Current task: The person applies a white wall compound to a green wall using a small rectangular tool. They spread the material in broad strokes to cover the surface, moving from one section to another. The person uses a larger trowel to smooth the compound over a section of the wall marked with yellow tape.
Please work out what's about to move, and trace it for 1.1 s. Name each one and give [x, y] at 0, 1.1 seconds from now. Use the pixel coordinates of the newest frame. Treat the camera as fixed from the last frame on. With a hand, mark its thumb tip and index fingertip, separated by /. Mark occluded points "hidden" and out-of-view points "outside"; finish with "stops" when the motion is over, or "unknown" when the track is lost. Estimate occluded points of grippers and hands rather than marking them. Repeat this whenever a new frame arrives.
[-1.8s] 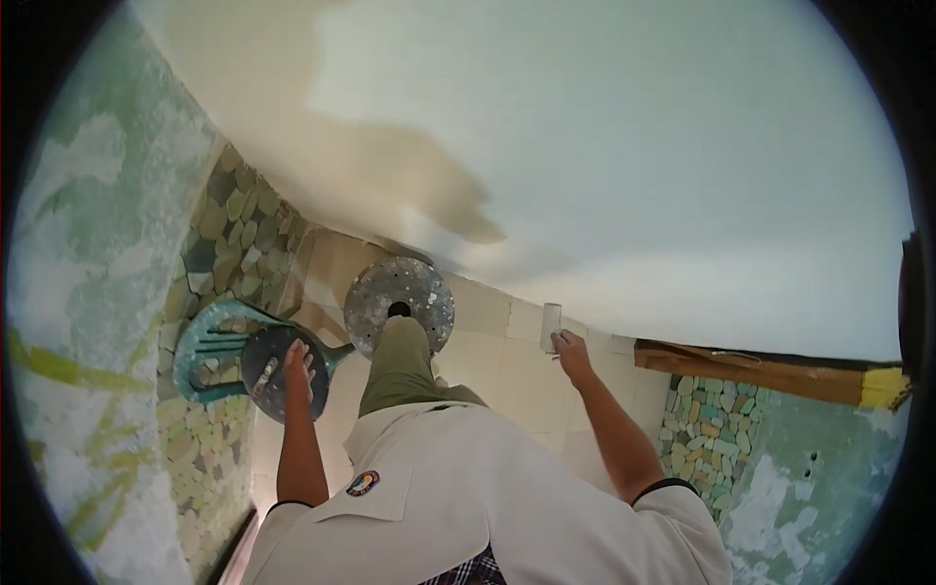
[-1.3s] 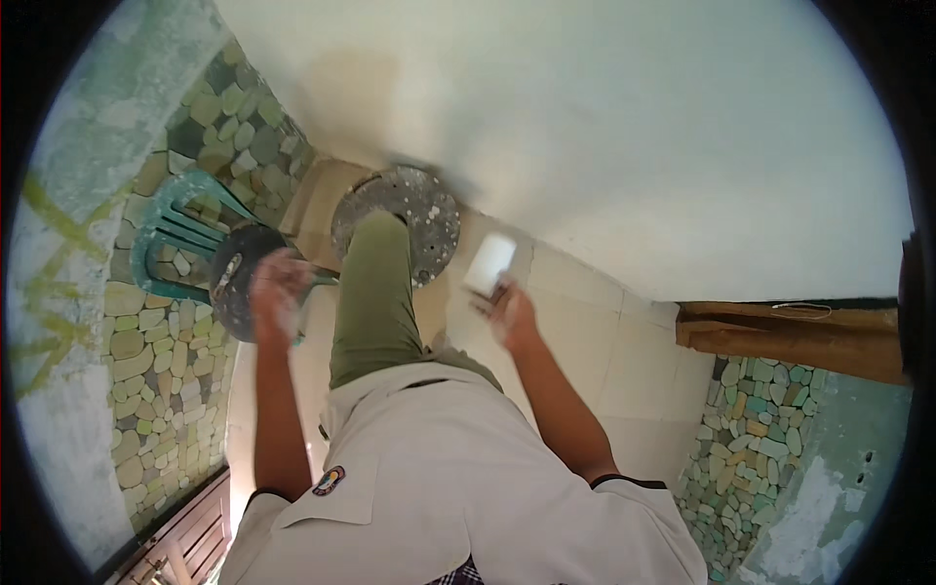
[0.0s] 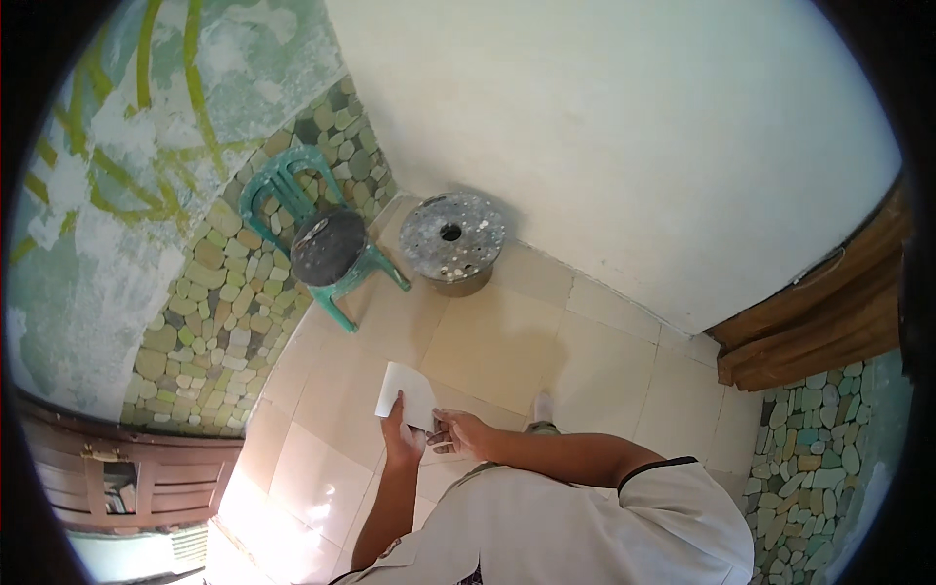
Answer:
rectangular white sandpaper sheet: [408, 395] [748, 403]
left hand: [400, 397]/[402, 386] [752, 402]/[750, 394]
right hand: [434, 409]/[430, 422] [738, 452]/[725, 439]

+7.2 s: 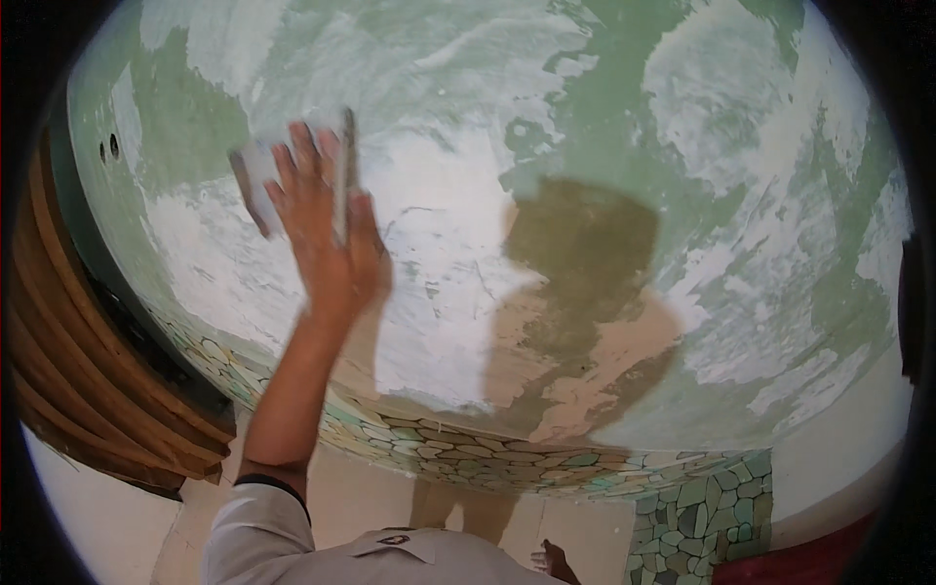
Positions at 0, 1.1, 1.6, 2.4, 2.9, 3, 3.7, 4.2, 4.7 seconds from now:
rectangular white sandpaper sheet: [294, 181] [594, 218] [621, 256] hidden hidden hidden [772, 132] [545, 384] [586, 408]
left hand: [362, 188]/[323, 130] [626, 265]/[645, 199] [643, 298]/[660, 241] unknown
right hand: [543, 539]/[538, 546] [582, 550]/[578, 555] [584, 549]/[580, 554] [594, 501]/[588, 509] [601, 494]/[594, 503] [600, 501]/[592, 510] [597, 558]/[590, 567] outside outside

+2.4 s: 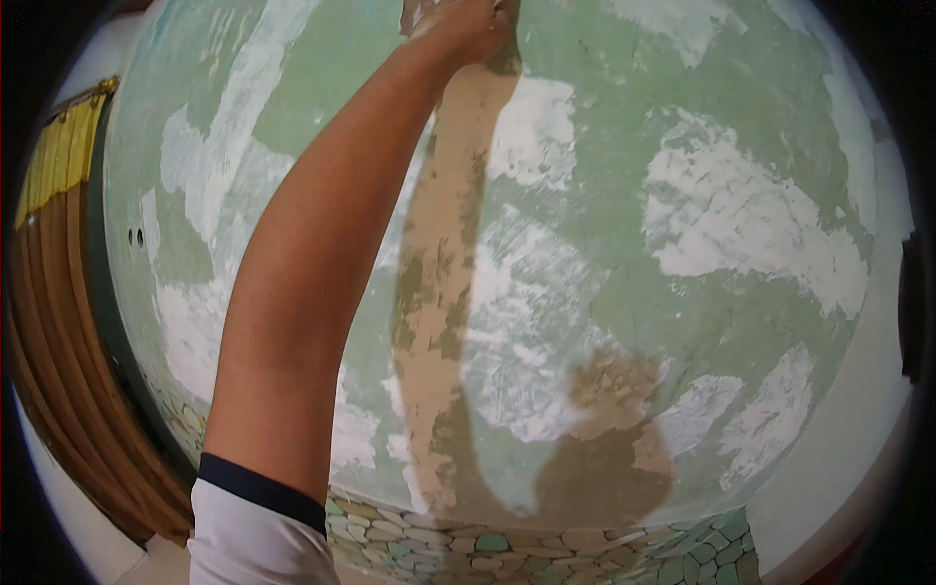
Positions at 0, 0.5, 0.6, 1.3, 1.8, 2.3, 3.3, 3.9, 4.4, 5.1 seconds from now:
rectangular white sandpaper sheet: [450, 9] outside outside [460, 205] [405, 450] [438, 470] [705, 420] [768, 417] [784, 431] [751, 524]
left hand: [493, 18]/outside outside outside [477, 248]/[499, 195] [436, 468]/[424, 438] [472, 471]/[447, 443] [717, 450]/[729, 419] [780, 439]/[788, 409] [791, 455]/[800, 432] [736, 510]/[750, 512]
right hand: outside [538, 582]/outside outside outside outside outside outside outside outside [718, 582]/[705, 579]

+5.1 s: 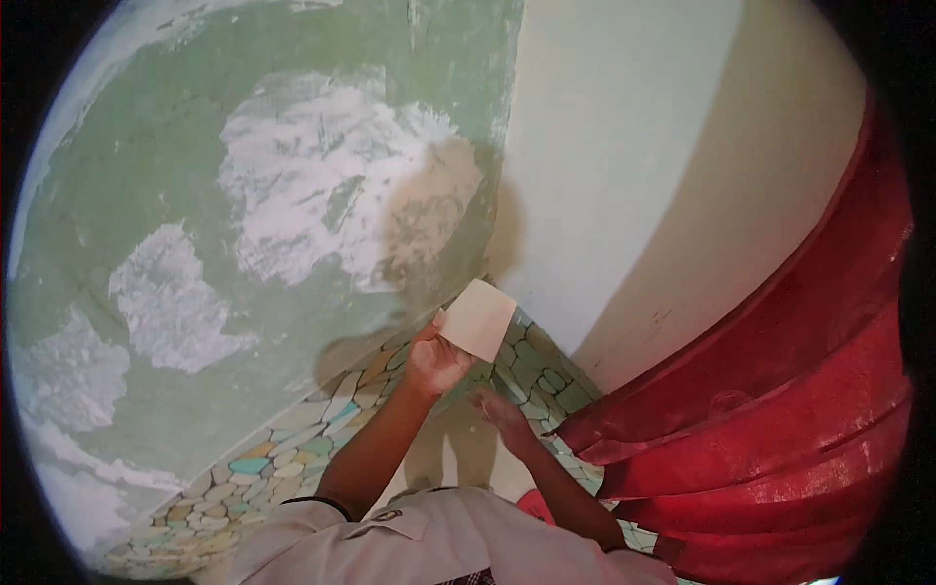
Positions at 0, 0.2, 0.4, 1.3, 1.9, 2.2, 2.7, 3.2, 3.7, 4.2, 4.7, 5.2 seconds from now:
rectangular white sandpaper sheet: [478, 319] [466, 333] [444, 341] [448, 313] [362, 207] [420, 125] outside hidden hidden hidden hidden outside
left hand: [437, 311]/[467, 303] [424, 330]/[455, 318] [407, 354]/[434, 338] [360, 374]/[376, 357] [159, 400]/[130, 392] [166, 401]/[135, 392] [172, 397]/[139, 388] [178, 399]/[143, 390] [178, 400]/[144, 390] [178, 406]/[145, 396] [181, 417]/[150, 411] [206, 459]/[174, 462]
right hand: [488, 401]/[474, 396] [475, 386]/[460, 375] [481, 372]/[453, 355] [451, 329]/[452, 311] [325, 225]/[354, 193] [382, 144]/[410, 120] outside unknown

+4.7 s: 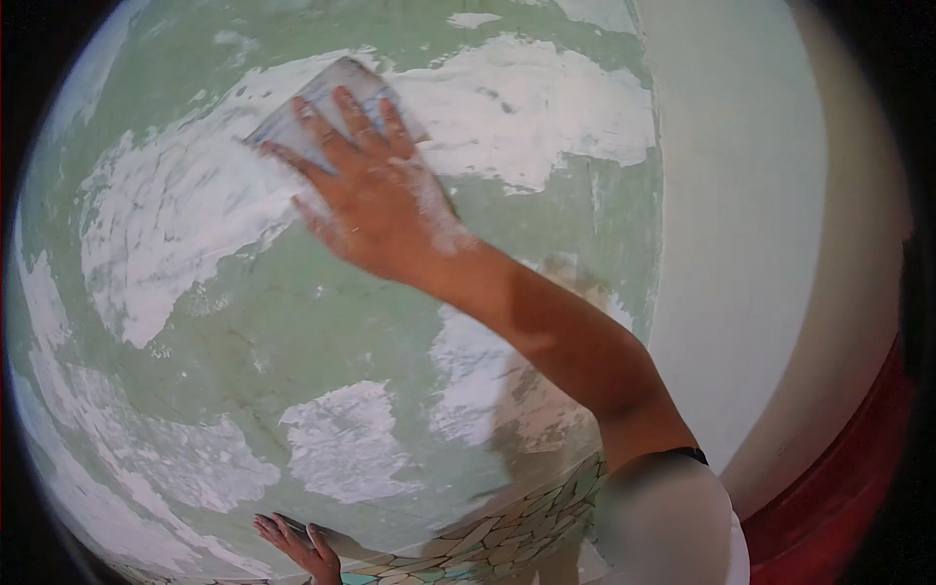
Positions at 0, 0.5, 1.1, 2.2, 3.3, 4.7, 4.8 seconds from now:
rectangular white sandpaper sheet: [333, 123] [601, 104] [637, 110] hidden [210, 157] [648, 103] [648, 105]
left hand: [306, 527]/[271, 513] [325, 570]/[285, 562] outside outside outside outside outside
right hand: [301, 204]/[275, 143] [575, 129]/[591, 83] [620, 132]/[627, 101] unknown

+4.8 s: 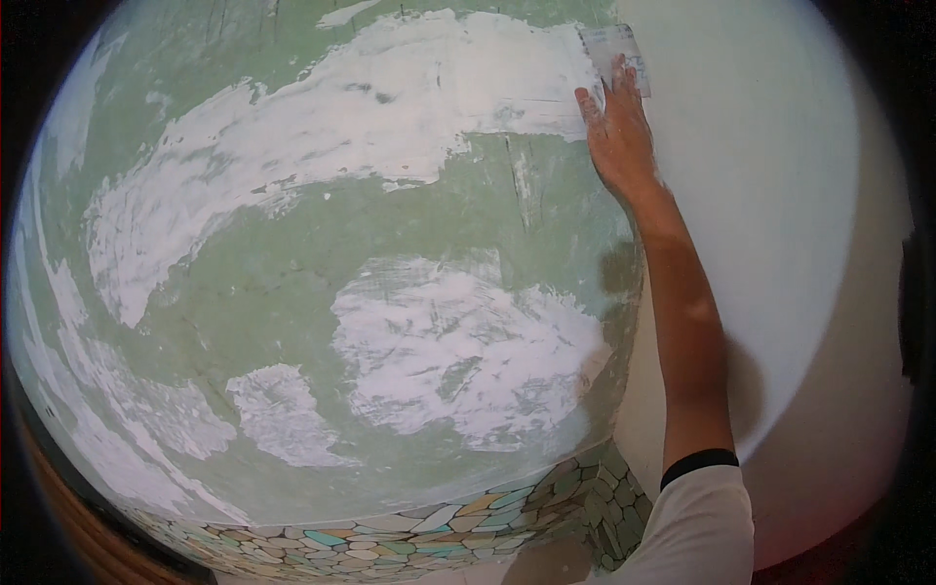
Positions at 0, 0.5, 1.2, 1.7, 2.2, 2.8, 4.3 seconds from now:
rectangular white sandpaper sheet: [614, 64] [517, 95] [159, 193] [92, 274] [70, 272] [52, 204] [93, 318]
left hand: outside outside/[302, 578] outside unknown
right hand: [580, 95]/[586, 62] [491, 149]/[490, 100] [164, 245]/[151, 204] [98, 312]/[90, 282] [75, 306]/[66, 278] [51, 233]/[49, 204] [93, 343]/[89, 300]

